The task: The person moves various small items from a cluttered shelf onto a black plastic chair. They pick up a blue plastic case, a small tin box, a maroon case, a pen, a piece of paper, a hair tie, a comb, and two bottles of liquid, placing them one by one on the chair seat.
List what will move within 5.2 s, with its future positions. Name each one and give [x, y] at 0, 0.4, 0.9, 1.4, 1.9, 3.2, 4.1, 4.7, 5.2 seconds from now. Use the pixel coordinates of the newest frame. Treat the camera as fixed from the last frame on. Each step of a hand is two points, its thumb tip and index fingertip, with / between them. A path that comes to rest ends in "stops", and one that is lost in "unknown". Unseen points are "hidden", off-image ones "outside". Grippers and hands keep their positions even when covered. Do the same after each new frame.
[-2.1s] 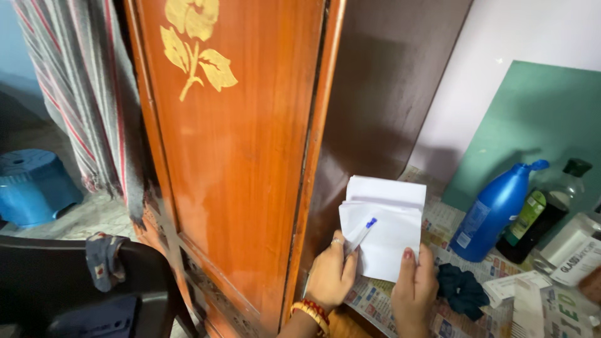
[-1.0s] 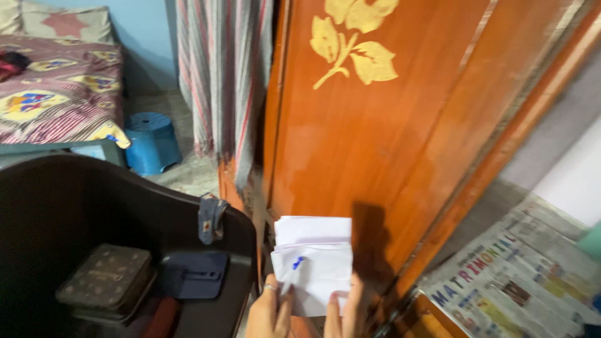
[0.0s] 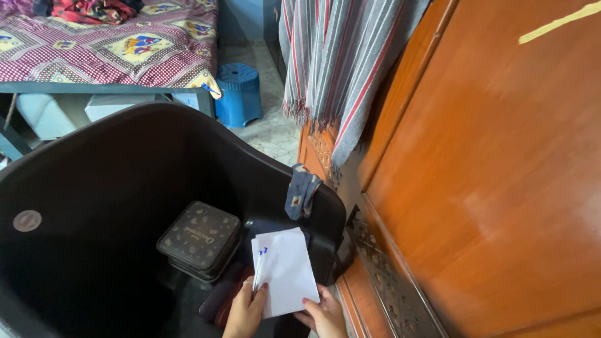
stack of white paper: [285, 272] [285, 257] [278, 248] [275, 244] stops
clear pens with blue caps: [259, 269] [246, 264] [244, 264] [238, 263] [231, 237] [194, 233] stops
left hand: [264, 285]/[265, 279] [249, 276]/[250, 275] [246, 277]/[248, 277] [244, 264]/[248, 263] [224, 252]/[223, 248] [228, 254]/[205, 234] [320, 263]/[303, 230] outside outside
right hand: [306, 298]/[308, 284] [309, 274]/[311, 255] [298, 255]/[303, 239] [264, 271]/[260, 268] [237, 255]/[237, 246] [253, 257]/[257, 230] [487, 319]/[500, 284] outside outside

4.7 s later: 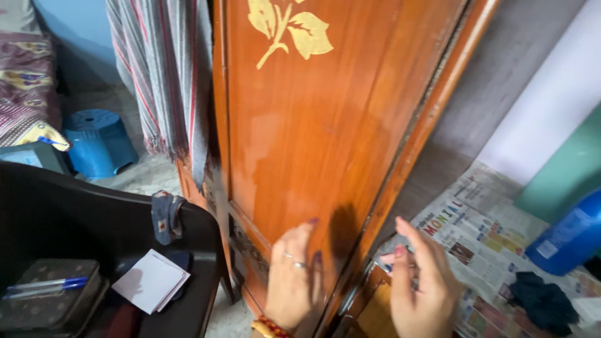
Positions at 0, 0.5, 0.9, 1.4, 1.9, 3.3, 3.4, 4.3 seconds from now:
dark teal scrunchie: [544, 301] [544, 301] [544, 301] [534, 283] [516, 281] [530, 287] [529, 287] [514, 282]
small black hair clip: hidden hidden hidden hidden hidden [492, 276] [491, 277] [478, 237]
left hand: [314, 253]/[309, 221] [475, 266]/[485, 231] [484, 247]/[480, 219] [478, 260]/[475, 229] [461, 266]/[457, 259] [506, 282]/[469, 276] [506, 287]/[467, 280] [468, 252]/[467, 239]
right hand: [402, 248]/[402, 220] [486, 265]/[490, 248] [492, 268]/[496, 247] [516, 284]/[540, 268] [497, 292]/[525, 271] [565, 304]/[565, 293] [563, 301]/[563, 292] [550, 294]/[550, 285]

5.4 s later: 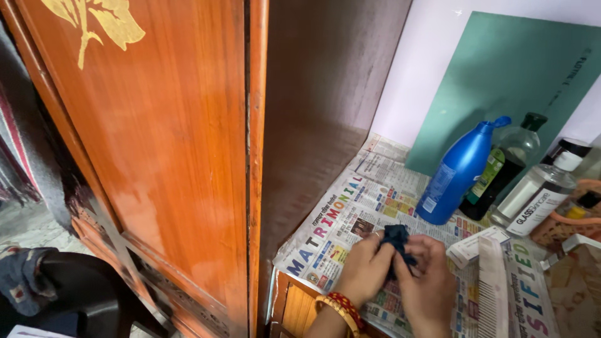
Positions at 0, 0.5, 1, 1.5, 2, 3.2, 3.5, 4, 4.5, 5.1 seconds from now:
dark teal scrunchie: [397, 244] [379, 236] [380, 238] [382, 242] [381, 247] [375, 249] [372, 249] [377, 250] [373, 250] [368, 243]
white comb: [493, 286] [493, 286] [486, 265] [438, 233] [385, 233] [388, 243] [386, 241] [390, 243] [385, 240] [387, 256]
small white medicine box: [475, 246] [475, 246] [475, 246] [475, 246] [475, 246] [461, 242] [453, 238] [429, 217] [409, 212] [383, 228]
left hand: [391, 245]/[392, 239] [372, 231]/[384, 225] [376, 233]/[385, 227] [377, 236]/[382, 231] [378, 236]/[380, 232] [380, 228]/[381, 232] [379, 227]/[380, 231] [382, 228]/[381, 235] [377, 228]/[378, 229] [385, 231]/[380, 230]
right hand: [397, 254]/[411, 236] [428, 253]/[447, 240] [466, 284]/[498, 271] [434, 261]/[440, 235] [390, 264]/[390, 227] [441, 259]/[480, 257] [450, 258]/[475, 252] [426, 249]/[448, 221] [407, 248]/[428, 218] [385, 260]/[396, 223]

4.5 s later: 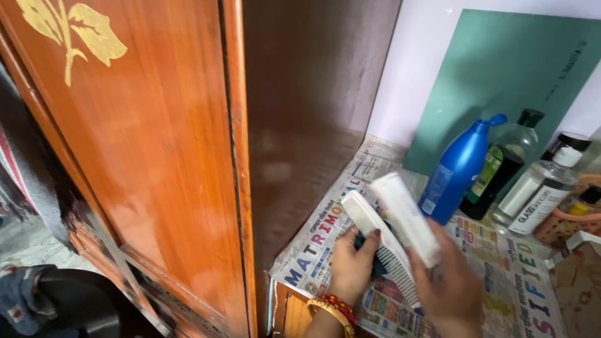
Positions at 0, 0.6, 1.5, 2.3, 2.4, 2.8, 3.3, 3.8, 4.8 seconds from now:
dark teal scrunchie: [374, 256] [368, 249] [366, 249] [261, 278] [230, 287] outside outside outside outside
white comb: [383, 248] [386, 263] [391, 295] [264, 255] [244, 249] [94, 303] outside outside outside
small white medicine box: [406, 219] [378, 234] [383, 230] [288, 252] [259, 259] [75, 321] outside outside outside
left hand: [377, 233]/[378, 234] [385, 236]/[381, 235] [397, 247]/[395, 233] [287, 294]/[285, 263] [257, 303]/[256, 272] outside/[99, 311] outside outside outside
right hand: [408, 254]/[429, 222] [386, 267]/[396, 228] [399, 264]/[404, 230] [309, 288]/[324, 251] [287, 295]/[302, 256] outside/[148, 295] outside outside outside

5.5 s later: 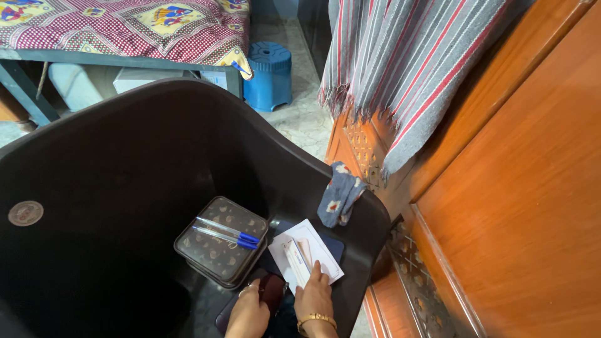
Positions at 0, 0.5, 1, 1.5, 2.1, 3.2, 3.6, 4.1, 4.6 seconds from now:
white comb: [305, 255] [300, 279] [300, 279] [300, 279] [300, 279] hidden hidden hidden hidden
small white medicine box: [297, 263] [286, 271] [286, 271] [286, 271] [286, 271] hidden hidden hidden hidden
left hand: [259, 302]/[255, 279] [265, 300]/[258, 287] [263, 304]/[256, 286] [298, 327]/[283, 292] outside unknown
right hand: [297, 290]/[321, 262] [305, 311]/[326, 284] [334, 331]/[353, 301] outside/[472, 337] outside outside outside outside unknown

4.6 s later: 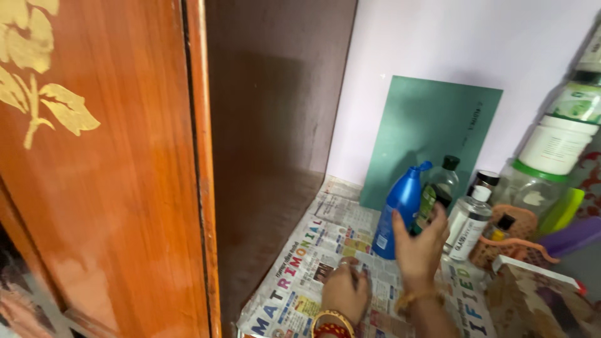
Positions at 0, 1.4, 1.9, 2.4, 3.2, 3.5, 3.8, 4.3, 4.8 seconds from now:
blue plastic bottle: [397, 212] [376, 230] [376, 230] [376, 231] [375, 226] [380, 227] [383, 232] [373, 228] [374, 227]
left hand: [362, 273]/[355, 262] [371, 274]/[347, 251] [369, 273]/[345, 251] [367, 270]/[345, 249] [372, 269]/[344, 246] [383, 278]/[347, 239] [386, 271]/[355, 234] [385, 265]/[347, 229] [386, 263]/[348, 233]
right hand: [393, 216]/[438, 207] [378, 191]/[402, 169] [378, 190]/[394, 172] [380, 191]/[397, 171] [380, 193]/[397, 172] [364, 216]/[405, 196] [372, 243]/[385, 232] [418, 235]/[441, 228] [410, 227]/[435, 230]

